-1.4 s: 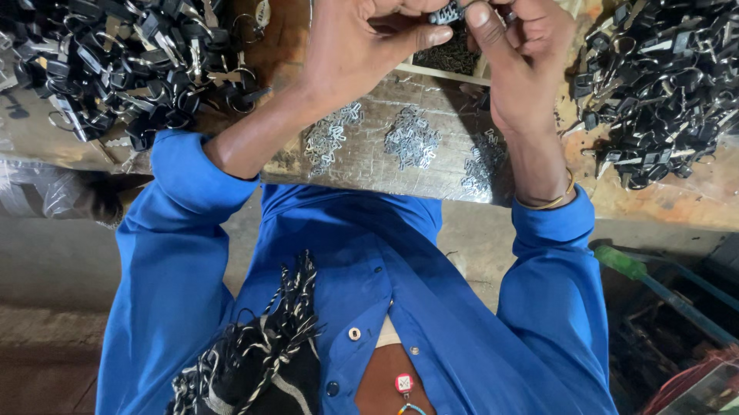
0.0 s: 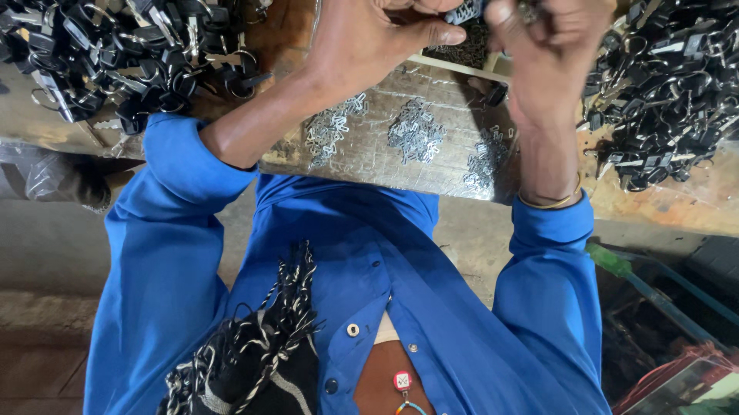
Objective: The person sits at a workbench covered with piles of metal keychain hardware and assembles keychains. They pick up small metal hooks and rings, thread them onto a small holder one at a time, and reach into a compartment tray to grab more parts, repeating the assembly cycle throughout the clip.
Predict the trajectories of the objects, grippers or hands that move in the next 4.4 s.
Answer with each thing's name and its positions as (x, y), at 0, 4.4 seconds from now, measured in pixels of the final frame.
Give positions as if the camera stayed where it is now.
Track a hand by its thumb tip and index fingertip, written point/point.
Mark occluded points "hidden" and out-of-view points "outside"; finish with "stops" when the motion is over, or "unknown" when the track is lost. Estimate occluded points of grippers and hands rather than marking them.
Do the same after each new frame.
left hand: (454, 36)/(449, 3) (448, 15)/(440, 6)

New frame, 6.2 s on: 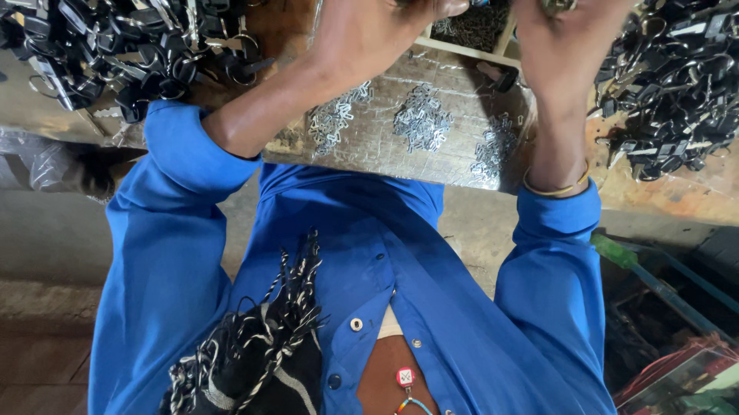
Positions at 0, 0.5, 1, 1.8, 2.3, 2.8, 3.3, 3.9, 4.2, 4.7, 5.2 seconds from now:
small metal lock cylinder with blue end: hidden hidden hidden (329, 146) (353, 150) (378, 148) (371, 151) (363, 150) (363, 148) (371, 145) (379, 150)
key with black plastic head: (502, 80) (502, 80) (489, 69) (476, 90) stops

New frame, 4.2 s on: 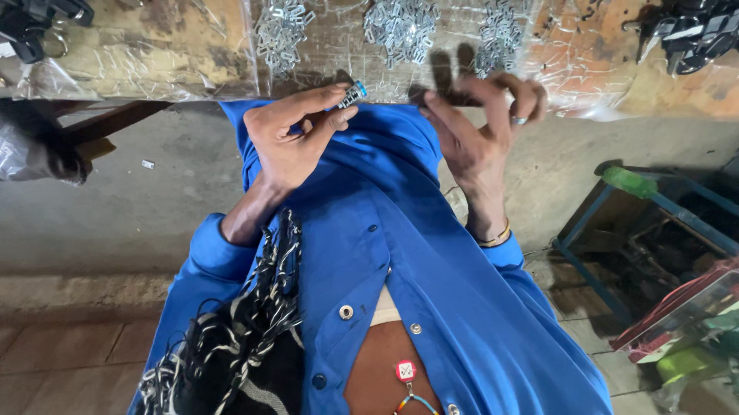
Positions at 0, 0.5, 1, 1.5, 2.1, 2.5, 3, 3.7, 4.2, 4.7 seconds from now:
small metal lock cylinder with blue end: (351, 95) (360, 89) (370, 94) (364, 92) (366, 98) (356, 90) (367, 86) (372, 90) (342, 80) (341, 81)
left hand: (343, 110)/(337, 95) (357, 106)/(346, 88) (360, 112)/(359, 98) (359, 112)/(351, 94) (352, 112)/(351, 96) (347, 109)/(342, 90) (352, 108)/(351, 90) (359, 109)/(358, 93) (334, 101)/(325, 87) (331, 101)/(323, 84)
right hand: (415, 115)/(426, 97) (385, 103)/(385, 91) (379, 109)/(387, 92) (388, 112)/(395, 107) (389, 101)/(390, 80) (389, 108)/(394, 104) (372, 103)/(383, 89) (378, 105)/(386, 83) (359, 75)/(360, 48) (378, 105)/(384, 97)

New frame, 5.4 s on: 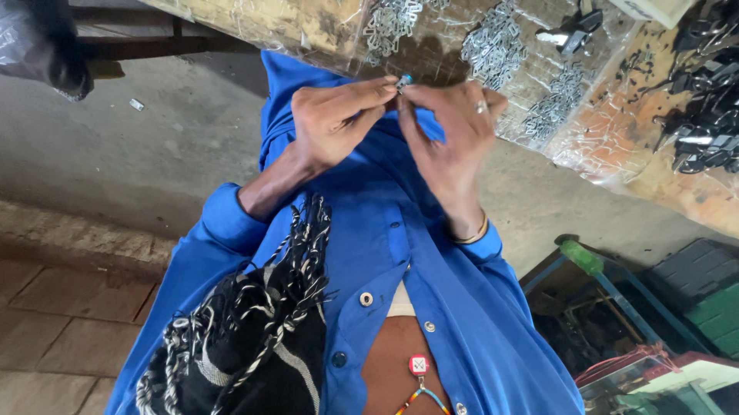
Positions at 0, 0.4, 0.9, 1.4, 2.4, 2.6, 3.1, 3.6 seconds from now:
small metal lock cylinder with blue end: (402, 84) (384, 76) (402, 89) (408, 90) (429, 121) (420, 122) (408, 101) (423, 117)
key with black plastic head: (575, 37) (575, 37) (575, 37) (575, 37) (575, 37) (561, 58) (529, 105) (491, 129)
left hand: (383, 102)/(386, 86) (370, 91)/(367, 73) (391, 105)/(388, 85) (398, 107)/(395, 85) (408, 134)/(424, 122) (415, 127)/(428, 111) (407, 106)/(414, 85) (405, 118)/(414, 100)
right hand: (408, 101)/(416, 89) (429, 67)/(446, 43) (438, 108)/(453, 112) (421, 104)/(427, 98) (419, 136)/(439, 123) (524, 69)/(538, 51) (507, 106)/(522, 93) (435, 123)/(449, 105)

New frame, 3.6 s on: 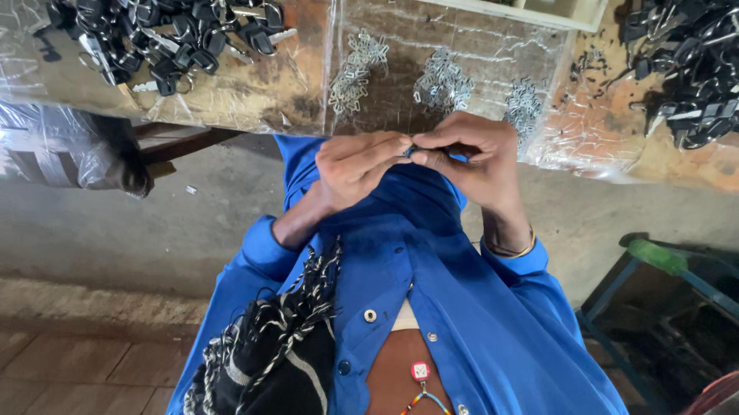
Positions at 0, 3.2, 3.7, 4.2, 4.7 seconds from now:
right hand: (421, 153)/(427, 135) outside outside outside outside

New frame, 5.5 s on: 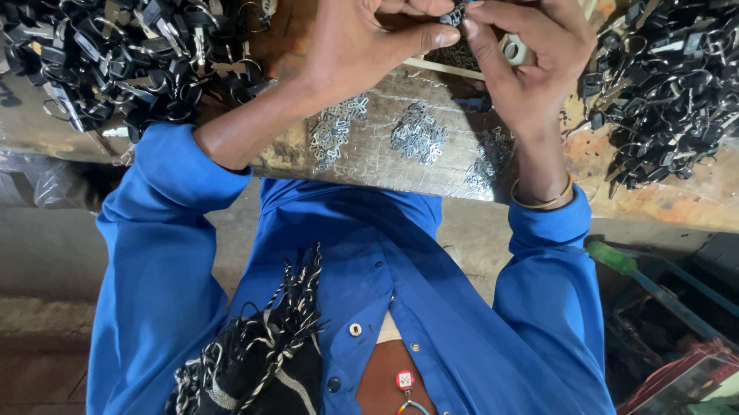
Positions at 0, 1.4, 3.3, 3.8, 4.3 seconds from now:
small metal lock cylinder with blue end: (453, 16) (446, 17) hidden (450, 30) (448, 30)
left hand: (447, 37)/(443, 11) (444, 36)/(433, 32) unknown
right hand: (473, 20)/(480, 8) (473, 23)/(477, 14) (454, 52)/(454, 39) unknown

